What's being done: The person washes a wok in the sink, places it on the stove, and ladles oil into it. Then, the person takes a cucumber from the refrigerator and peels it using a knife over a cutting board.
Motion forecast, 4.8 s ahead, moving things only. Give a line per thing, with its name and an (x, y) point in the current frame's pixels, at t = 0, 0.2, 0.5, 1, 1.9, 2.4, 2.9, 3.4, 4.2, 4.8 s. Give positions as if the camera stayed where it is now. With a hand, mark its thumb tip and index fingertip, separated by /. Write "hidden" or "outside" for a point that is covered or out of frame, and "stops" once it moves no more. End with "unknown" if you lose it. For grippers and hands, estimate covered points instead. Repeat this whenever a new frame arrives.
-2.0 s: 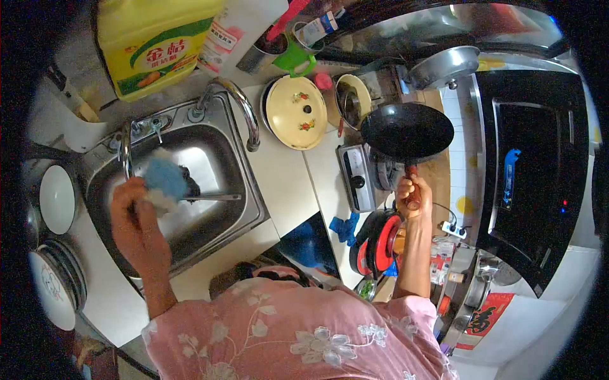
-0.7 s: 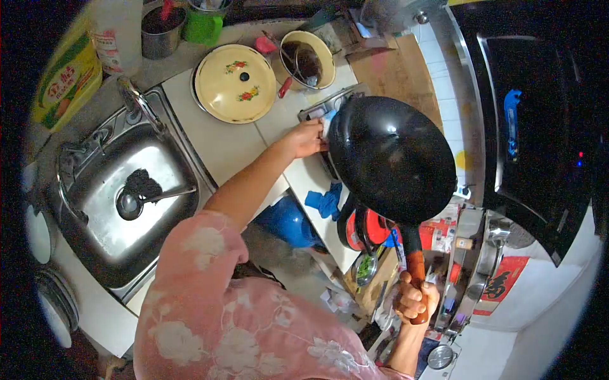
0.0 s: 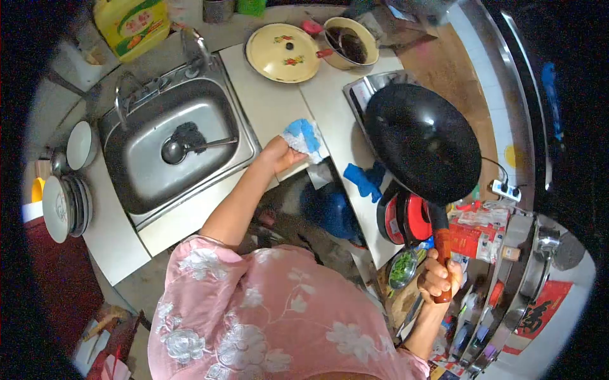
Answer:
black wok with wooden handle: (422, 142) (415, 152) (414, 161) (421, 159) (434, 109) (430, 101) stops
blue and white dishcloth: (303, 138) (321, 128) (340, 139) (293, 163) (282, 118) (308, 122) (293, 125) stops
left hand: (297, 129)/(308, 129) (319, 118)/(328, 117) (348, 130)/(356, 132) (306, 161)/(312, 161) (276, 126)/(281, 117) (313, 127)/(312, 124) (296, 157)/(295, 162) (315, 189)/(313, 187) (415, 148)/(404, 147) (406, 166)/(400, 159)
right hand: (456, 262)/(439, 254) (447, 279)/(431, 272) (442, 295)/(426, 288) (422, 282)/(410, 272) (431, 165)/(427, 160) (414, 133)/(406, 130) (358, 201)/(346, 200) (353, 224)/(352, 219) (366, 227)/(365, 224) (363, 230)/(362, 224)

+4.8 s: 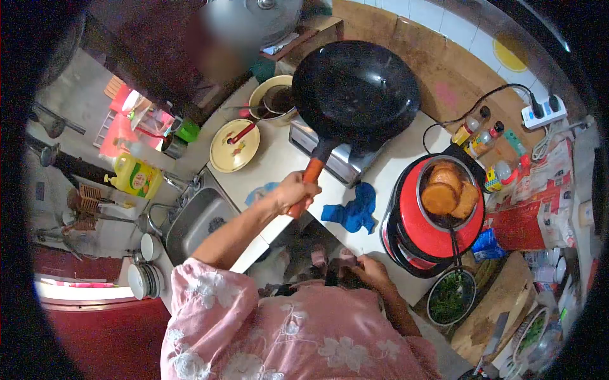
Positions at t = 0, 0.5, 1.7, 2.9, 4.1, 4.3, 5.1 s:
black wok with wooden handle: (355, 93) (292, 148) (178, 290) (163, 277) (172, 274) (175, 273) (170, 257)
metal ladle: (210, 238) (210, 238) (210, 238) (167, 235) (117, 242) (122, 237) (121, 229)
left hand: (321, 191)/(316, 186) (277, 285)/(272, 277) (207, 363)/(206, 358) (193, 341)/(195, 340) (197, 337)/(197, 338) (199, 336)/(199, 337) (189, 323)/(190, 322)
right hand: (352, 269)/(358, 261) (339, 277)/(344, 269) (252, 274)/(258, 268) (175, 237)/(174, 234) (105, 238)/(109, 235) (112, 237)/(115, 230) (211, 220)/(217, 220)

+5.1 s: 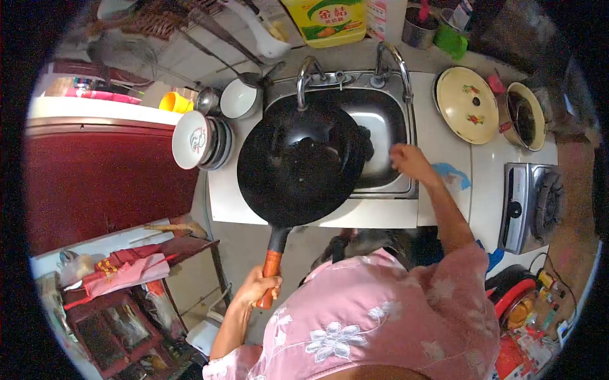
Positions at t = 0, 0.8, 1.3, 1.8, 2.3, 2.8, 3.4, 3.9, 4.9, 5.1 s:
black wok with wooden handle: (301, 163) (308, 156) (307, 154) (309, 151) (312, 148) (321, 164) (297, 184) (298, 183) (302, 200) (293, 193)
steel wool scourer: (366, 142) (366, 142) (366, 142) (366, 142) (362, 140) (380, 170) (391, 170) (398, 162) (395, 175) (392, 174)
left hand: (282, 282)/(280, 274) (296, 273)/(295, 266) (299, 270)/(298, 264) (302, 270)/(301, 263) (307, 266)/(304, 261) (299, 265)/(298, 260) (295, 273)/(290, 265) (303, 266)/(300, 260) (299, 281)/(295, 279) (298, 274)/(294, 270)
right hand: (391, 155)/(391, 157) (343, 87)/(343, 73) (347, 85)/(344, 75) (350, 87)/(349, 77) (363, 146)/(365, 144) (389, 165)/(390, 159) (405, 160)/(407, 154) (419, 151)/(420, 146) (415, 163)/(415, 157) (412, 162)/(413, 154)

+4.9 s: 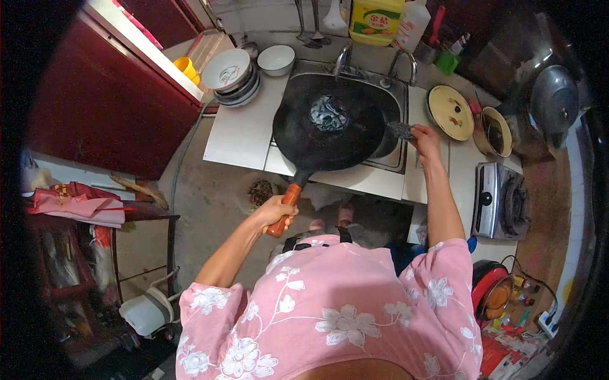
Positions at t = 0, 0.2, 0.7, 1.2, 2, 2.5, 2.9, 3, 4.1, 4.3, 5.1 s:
black wok with wooden handle: (328, 123) (321, 118) (327, 118) (324, 108) (316, 92) (324, 104) (321, 105) (321, 102) (324, 97) (323, 104) (334, 109)
steel wool scourer: (400, 130) (397, 129) (398, 125) (388, 123) (383, 118) (392, 113) (385, 115) (386, 118) (393, 125) (398, 127) (374, 82)
left hand: (298, 211)/(293, 209) (298, 205)/(293, 202) (306, 203)/(301, 201) (301, 191)/(296, 188) (283, 184)/(269, 171) (302, 188)/(297, 183) (292, 186)/(289, 180) (291, 184)/(289, 178) (280, 173)/(289, 175) (284, 182)/(287, 178) (306, 188)/(305, 177)
right hand: (413, 130)/(412, 127) (410, 129)/(411, 125) (408, 125)/(410, 122) (394, 123)/(393, 121) (384, 120)/(383, 118) (395, 115)/(395, 114) (394, 117)/(395, 115) (394, 119)/(395, 116) (407, 125)/(406, 124) (407, 126)/(406, 126) (381, 102)/(380, 98)

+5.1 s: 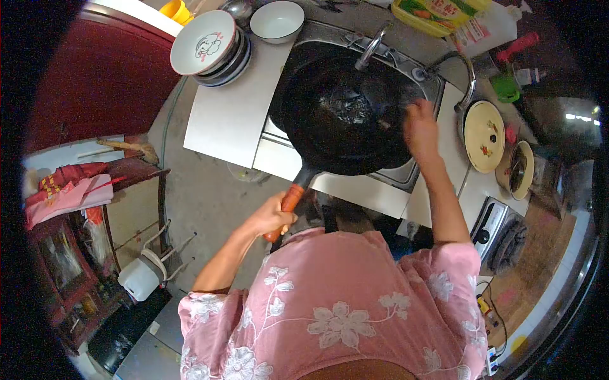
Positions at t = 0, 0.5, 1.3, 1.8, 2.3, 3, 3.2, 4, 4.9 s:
black wok with wooden handle: (347, 114) (353, 113) (356, 115) (361, 112) (360, 114) (356, 113) (356, 114) (342, 103) (331, 100)
steel wool scourer: (411, 98) (345, 102) (353, 130) (362, 101) (357, 90) (370, 107) (337, 110) (346, 131) (360, 90)
left hand: (297, 219)/(298, 199) (300, 215)/(300, 201) (293, 213)/(295, 201) (302, 213)/(301, 203) (306, 217)/(303, 206) (309, 218)/(303, 203) (308, 215)/(302, 204) (293, 207)/(286, 191) (289, 218)/(277, 204)
right hand: (411, 117)/(411, 111) (346, 120)/(347, 107) (361, 137)/(356, 133) (365, 113)/(359, 109) (363, 98)/(360, 94) (364, 117)/(364, 113) (345, 124)/(337, 117) (348, 141)/(346, 136) (355, 104)/(354, 94)

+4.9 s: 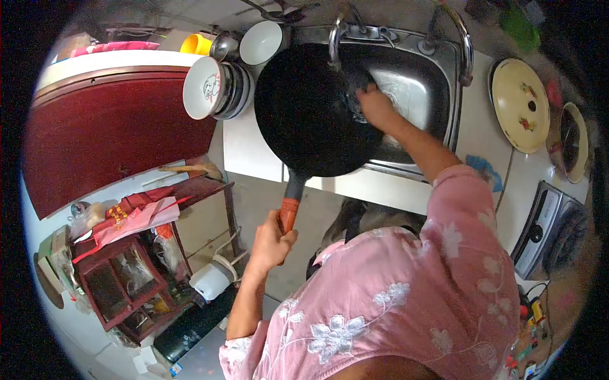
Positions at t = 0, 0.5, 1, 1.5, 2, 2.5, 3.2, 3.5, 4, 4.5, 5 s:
black wok with wooden handle: (319, 110) (349, 111) (344, 114) (337, 105) (320, 103) (281, 95) (270, 98) (265, 96) (261, 98) (265, 108) (234, 120)
steel wool scourer: (360, 85) (319, 147) (349, 132) (309, 136) (379, 79) (398, 87) (398, 87) (398, 87) (398, 87) (398, 87) hidden
left hand: (292, 232)/(283, 219) (312, 232)/(309, 218) (306, 226)/(302, 211) (300, 222)/(293, 206) (283, 228)/(272, 208) (253, 247)/(238, 222) (234, 251)/(209, 224) (227, 250)/(198, 219) (221, 251)/(188, 221) (216, 264)/(184, 234) (190, 292)/(156, 273)
right hand: (364, 100)/(361, 89) (341, 155)/(335, 149) (367, 141)/(359, 136) (313, 148)/(310, 138) (382, 99)/(381, 94) (375, 60)/(385, 57) (391, 47)/(395, 35) (335, 81)/(337, 78) (352, 69)/(356, 62) (371, 58)/(385, 52) (368, 85)/(373, 75)

